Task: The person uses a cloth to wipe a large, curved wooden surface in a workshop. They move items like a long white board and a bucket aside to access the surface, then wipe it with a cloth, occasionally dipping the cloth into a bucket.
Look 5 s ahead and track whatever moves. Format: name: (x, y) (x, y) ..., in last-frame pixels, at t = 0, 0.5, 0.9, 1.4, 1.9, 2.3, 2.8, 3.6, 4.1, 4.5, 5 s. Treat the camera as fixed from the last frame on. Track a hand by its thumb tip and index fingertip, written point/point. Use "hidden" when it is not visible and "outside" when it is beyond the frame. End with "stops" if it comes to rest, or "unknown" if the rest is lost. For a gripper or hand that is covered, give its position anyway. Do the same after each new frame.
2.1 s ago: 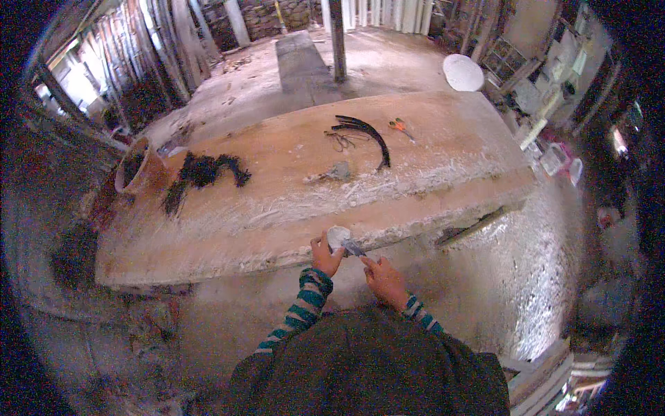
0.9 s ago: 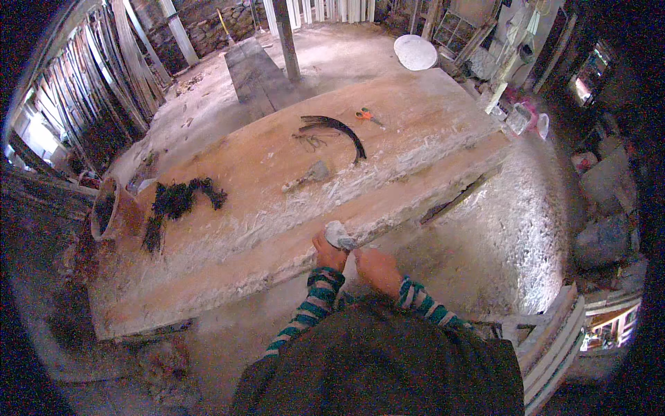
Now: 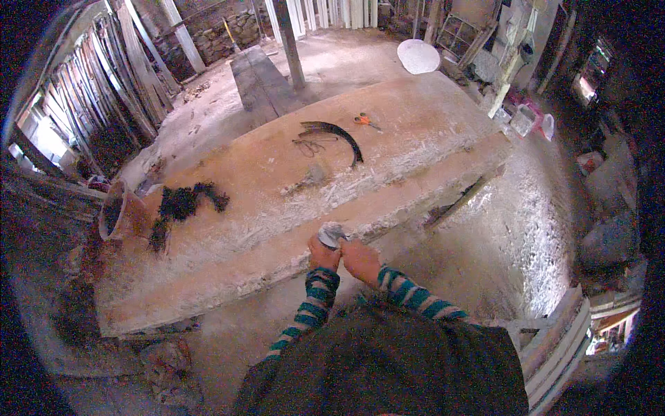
small round white plastic container: (330, 234) (334, 238) (338, 235) (329, 243) (331, 248) (334, 248) (334, 250) (328, 237) (335, 247) stops
metal putty knife: (341, 238) (350, 236) (366, 241) (363, 242) (355, 249) (355, 249) (347, 247) (362, 242) (354, 253) (351, 250) (352, 247)
left hand: (338, 242)/(326, 232) (343, 249)/(328, 235) (338, 237)/(329, 226) (333, 253)/(307, 245) (336, 255)/(318, 246) (341, 253)/(322, 244) (339, 258)/(324, 245) (317, 247)/(324, 242) (333, 256)/(336, 254) (334, 254)/(337, 254) (339, 254)/(339, 254)
right hand: (343, 251)/(340, 244) (346, 238)/(345, 231) (376, 247)/(372, 239) (371, 257)/(365, 246) (362, 265)/(359, 256) (361, 268)/(357, 260) (352, 268)/(349, 260) (363, 255)/(355, 243) (358, 275)/(350, 261) (359, 266)/(348, 258) (358, 263)/(352, 255)

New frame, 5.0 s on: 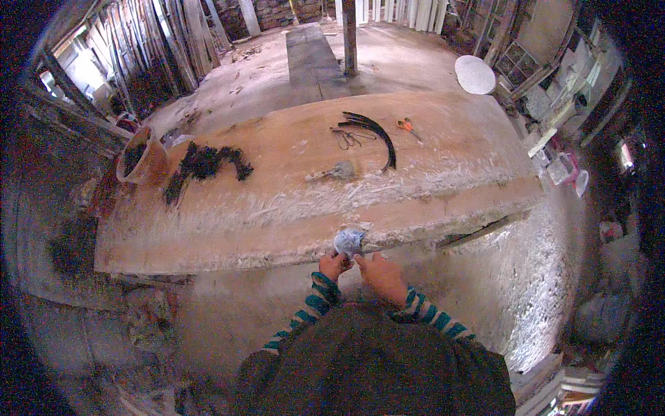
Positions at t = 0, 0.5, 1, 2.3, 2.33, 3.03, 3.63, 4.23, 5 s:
small round white plastic container: (348, 242) (330, 254) (253, 317) (116, 229) (111, 221) hidden hidden hidden hidden
metal putty knife: (359, 253) (374, 234) (306, 176) (158, 237) (161, 237) (145, 237) stops
worn paintbrush: (336, 172) (336, 172) (336, 172) (179, 218) (183, 218) (178, 227) stops
large bundle of black cords: (206, 162) (206, 162) (206, 162) (206, 162) (206, 162) (206, 162) (233, 159) (225, 149) (136, 148)
left hand: (346, 252)/(346, 252) (322, 267)/(324, 266) (248, 328)/(248, 322) (119, 240)/(111, 234) (113, 232)/(105, 226) (111, 170)/(109, 167) (158, 232)/(161, 227) (162, 235)/(165, 226) (156, 252)/(156, 242)
right hand: (362, 267)/(358, 257) (379, 244)/(382, 237) (326, 186)/(323, 170) (203, 245)/(196, 236) (205, 246)/(199, 236) (189, 243)/(192, 230) (232, 163)/(254, 146) (236, 155)/(246, 140) (148, 151)/(153, 142)

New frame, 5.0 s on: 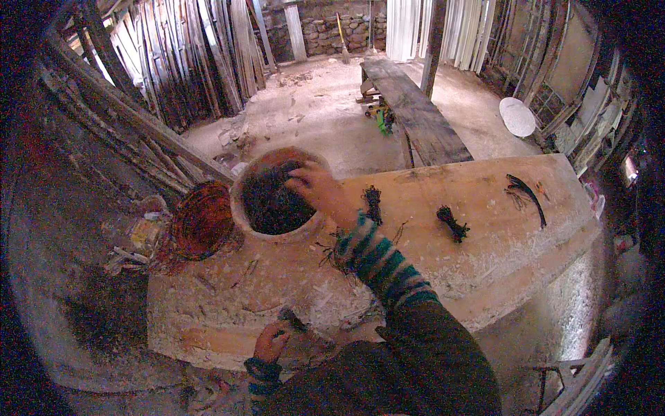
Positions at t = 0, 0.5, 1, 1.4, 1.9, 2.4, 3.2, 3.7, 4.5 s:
small bundle of black cords: (373, 204) (421, 195) (384, 183) (285, 197) hidden hidden hidden hidden hidden
small bundle of black cords: (452, 224) (452, 224) (399, 175) (298, 188) hidden hidden hidden hidden hidden
loose tangle of thin dark strings: (338, 255) (338, 255) (338, 255) (338, 255) (338, 255) (339, 235) (361, 230) (344, 177) (264, 189)
left hand: (290, 337)/(286, 322) (307, 210)/(297, 194) (313, 209)/(295, 188) (282, 183)/(255, 162) (312, 202)/(305, 183) (313, 205)/(306, 185) (346, 248)/(344, 232) (349, 262)/(350, 255) (265, 236)/(262, 228)
right hand: (287, 188)/(291, 173) (414, 214)/(409, 197) (394, 197)/(394, 182) (285, 214)/(280, 190) (388, 234)/(399, 220) (344, 256)/(337, 241) (371, 251)/(367, 242) (358, 193)/(359, 187) (280, 192)/(272, 170)

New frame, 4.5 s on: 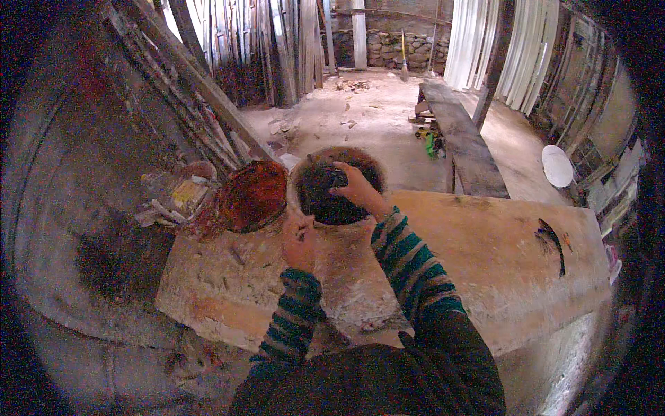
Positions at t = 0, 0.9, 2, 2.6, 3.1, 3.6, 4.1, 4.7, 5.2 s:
metal putty knife: (332, 329) (332, 329) (332, 329) (332, 329) (338, 315) (332, 359) (293, 328) (287, 259) (300, 273)
worn paintbrush: (382, 321) (382, 321) (402, 311) (292, 349) (252, 350) (241, 360) (218, 337) (205, 331) (230, 326)
left hand: (312, 227)/(311, 219) (340, 317)/(343, 298) (308, 344)/(312, 325) (315, 344)/(315, 324) (251, 343)/(258, 337) (235, 359)/(240, 352) (217, 337)/(222, 329) (202, 332)/(209, 335) (231, 327)/(236, 319)
right hand: (334, 190)/(331, 166) (423, 261)/(424, 257) (398, 319)/(395, 303) (304, 352)/(301, 339) (349, 329)/(347, 311) (351, 373)/(344, 356) (298, 343)/(312, 327) (305, 271)/(305, 260) (317, 284)/(314, 274)

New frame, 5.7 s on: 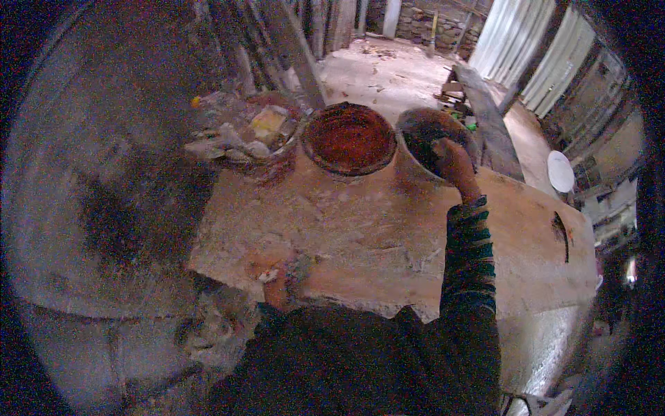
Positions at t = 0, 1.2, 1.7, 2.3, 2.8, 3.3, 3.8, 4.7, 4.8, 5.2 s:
metal putty knife: (436, 151) (285, 313) (272, 320) (271, 327) (268, 328) (260, 299) (256, 278) (256, 291) (258, 295) (253, 271)
worn paintbrush: (287, 270) (199, 291) (204, 291) (206, 291) (206, 291) (210, 290) (209, 286) (218, 281) (216, 282) (203, 280)
left hand: (289, 272)/(289, 262) (197, 286)/(198, 278) (209, 294)/(211, 287) (204, 294)/(206, 287) (200, 291)/(204, 287) (204, 291)/(206, 288) (206, 287)/(209, 283) (217, 285)/(216, 280) (215, 284)/(214, 278) (212, 286)/(209, 279)
right hand: (440, 155)/(442, 146) (292, 330)/(300, 317) (280, 335)/(288, 325) (284, 344)/(288, 333) (282, 345)/(286, 334) (273, 323)/(280, 312) (266, 295)/(270, 284) (269, 315)/(276, 305) (268, 313)/(273, 303) (263, 287)/(267, 278)

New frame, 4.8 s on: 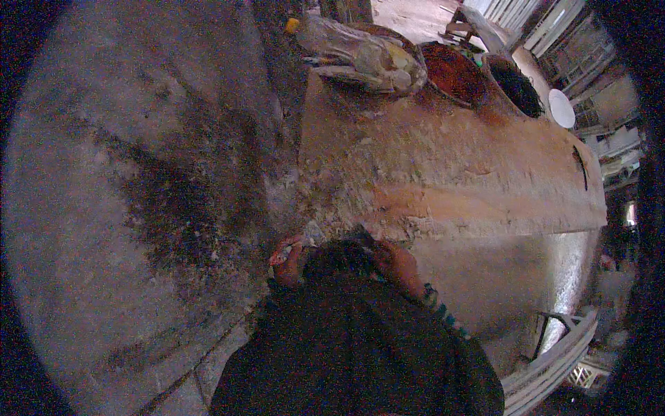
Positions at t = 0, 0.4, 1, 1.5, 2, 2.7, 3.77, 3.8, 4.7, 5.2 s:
metal putty knife: (368, 239) (357, 214) (353, 211) (354, 229) (354, 217) (348, 204) (329, 253) (321, 246) (370, 212) (375, 204)
worn paintbrush: (299, 241) (284, 244) (292, 254) (288, 247) (289, 238) (290, 231) (246, 222) (245, 223) (339, 243) (355, 224)
left hand: (300, 244)/(295, 238) (297, 247)/(291, 241) (303, 260)/(295, 254) (301, 250)/(294, 242) (306, 246)/(301, 236) (310, 244)/(307, 231) (262, 222)/(256, 210) (260, 225)/(254, 212) (338, 248)/(337, 230) (356, 236)/(354, 220)
right hand: (374, 257)/(375, 245) (365, 230)/(364, 220) (357, 225)/(358, 213) (357, 244)/(362, 227) (359, 231)/(362, 220) (350, 223)/(353, 215) (347, 277)/(346, 264) (341, 269)/(339, 256) (360, 223)/(359, 211) (356, 228)/(358, 205)

